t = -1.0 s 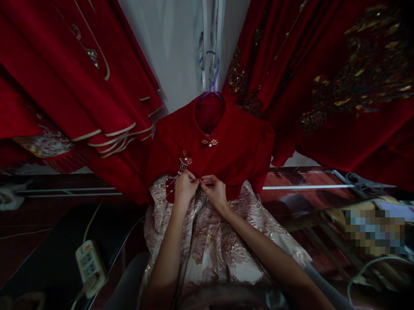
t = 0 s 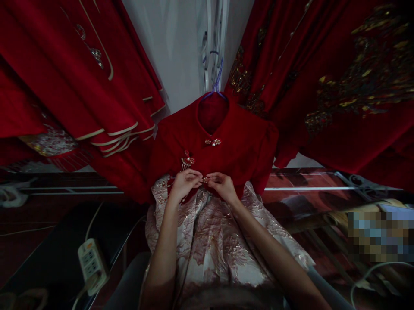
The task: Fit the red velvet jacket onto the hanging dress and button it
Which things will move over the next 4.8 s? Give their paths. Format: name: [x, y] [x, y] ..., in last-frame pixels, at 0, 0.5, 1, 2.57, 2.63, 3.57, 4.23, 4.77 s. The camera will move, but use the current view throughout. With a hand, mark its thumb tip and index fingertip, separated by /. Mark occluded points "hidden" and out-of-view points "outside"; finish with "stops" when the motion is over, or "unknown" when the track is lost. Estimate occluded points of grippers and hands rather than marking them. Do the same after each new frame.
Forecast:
red velvet jacket: [215, 151] [217, 151] [217, 151] [222, 119] [222, 120] [222, 164] [185, 184] [185, 184]
pink brocade dress: [218, 234] [218, 234] [218, 234] [218, 234] [218, 234] [218, 234] [217, 226] [215, 231]
purple wire hanger: [215, 92] [215, 92] [215, 92] [215, 92] [215, 92] [215, 92] [229, 87] [231, 85]
left hand: [202, 176]/[200, 174] [190, 161]/[192, 160] [200, 153]/[202, 152] unknown
right hand: [208, 180]/[207, 176] [219, 186]/[214, 183] [225, 187]/[218, 183] [243, 118]/[258, 113] [248, 113]/[260, 112] [249, 152]/[242, 168] [227, 204]/[230, 195] unknown

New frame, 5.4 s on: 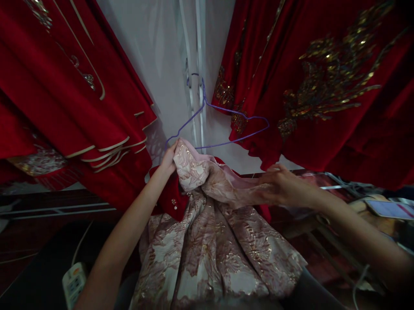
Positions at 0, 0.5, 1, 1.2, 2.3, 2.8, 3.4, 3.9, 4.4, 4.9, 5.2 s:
red velvet jacket: [173, 198] [173, 198] [173, 198] [173, 198] [173, 198] [173, 198] [163, 184] [156, 179] [149, 167] [150, 170] [153, 164]
pink brocade dress: [210, 229] [211, 224] [212, 221] stops
left hand: [180, 141]/[184, 143] [170, 136]/[172, 139] [170, 138]/[173, 140] [171, 139]/[175, 141] [151, 148]/[153, 146] [168, 127]/[168, 126] [183, 193]/[173, 175] [149, 142]/[151, 146] [150, 129]/[151, 130] [142, 144]/[143, 138] [154, 132]/[153, 131]
right hand: [258, 193]/[260, 192] [262, 155]/[263, 157] [241, 128]/[245, 133] [227, 130]/[228, 130] [239, 125]/[245, 136] [234, 126]/[239, 133] [232, 124]/[238, 135] [234, 121]/[238, 134] [238, 121]/[240, 130] stops

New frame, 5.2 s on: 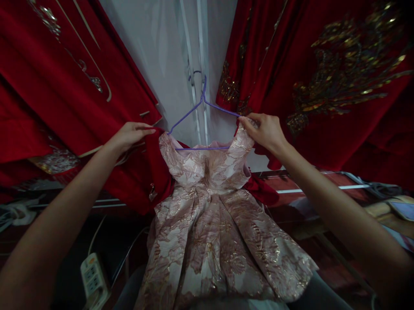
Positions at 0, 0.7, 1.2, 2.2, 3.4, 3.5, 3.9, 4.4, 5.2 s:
red velvet jacket: [155, 164] [194, 132] [197, 134] [202, 133] [208, 145] [208, 146] [210, 150] [209, 144] [207, 157]
left hand: [157, 132]/[157, 131] [180, 128]/[179, 130] [184, 135]/[181, 135] [187, 140]/[183, 140] [186, 138]/[184, 142] [184, 138]/[182, 141] [181, 143]/[179, 141] [176, 131]/[178, 131] [203, 157]/[203, 142]
right hand: [242, 119]/[243, 125] [216, 130]/[223, 130] [233, 131]/[230, 127] [282, 109]/[270, 108] [207, 154]/[212, 156] [203, 161]/[208, 160] [215, 146]/[219, 137] [224, 153]/[225, 150] [211, 149]/[212, 144]

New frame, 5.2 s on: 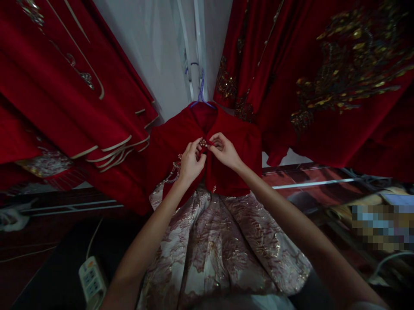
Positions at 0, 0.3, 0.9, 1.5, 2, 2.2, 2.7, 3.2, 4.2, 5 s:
left hand: [202, 155]/[202, 140] [200, 156]/[195, 147] [199, 156]/[200, 149] [202, 152]/[202, 151] [204, 150]/[207, 148] [199, 154]/[201, 152] [199, 169]/[200, 167] [184, 170]/[181, 166] [179, 162]/[178, 158] [179, 162]/[177, 158]
right hand: [210, 147]/[211, 142] [210, 152]/[210, 143] [206, 146]/[207, 143] [205, 148]/[204, 142] [206, 156]/[211, 141] [212, 164]/[218, 154] [207, 172]/[210, 167] [185, 175]/[189, 168] [183, 158]/[181, 156] [184, 159]/[182, 157]

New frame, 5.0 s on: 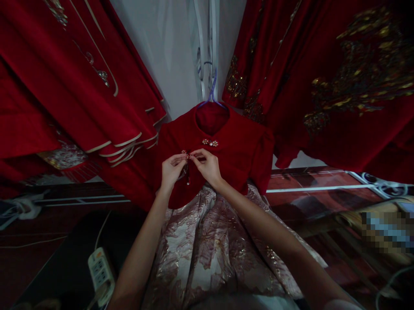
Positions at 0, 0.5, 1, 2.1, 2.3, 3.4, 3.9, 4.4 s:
left hand: [188, 159]/[186, 156] [189, 159]/[187, 156] [194, 190]/[188, 181] [196, 188]/[194, 183] [195, 188]/[194, 185] [194, 187]/[193, 186] [187, 161]/[188, 159] [196, 157]/[196, 157]
right hand: [193, 157]/[191, 155] [192, 155]/[190, 154] [210, 181]/[206, 175] [199, 184]/[196, 182] [200, 183]/[197, 183] [199, 185]/[199, 183] [207, 193]/[207, 190] [210, 191]/[210, 190]

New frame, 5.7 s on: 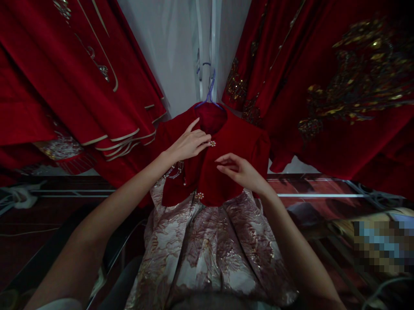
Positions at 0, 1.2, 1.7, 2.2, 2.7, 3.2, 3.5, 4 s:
red velvet jacket: [212, 155] [207, 156] [208, 130] [212, 125] [156, 180] [162, 189] stops
pink brocade dress: [213, 238] [213, 238] [213, 238] [213, 238] [212, 217] [214, 216] [216, 217] [216, 232]
left hand: [210, 147]/[210, 145] [201, 139]/[200, 137] [174, 131]/[174, 133] [166, 127]/[171, 118] [165, 148]/[160, 152] [177, 126]/[179, 127] [165, 127]/[167, 131] [204, 157]/[203, 159]

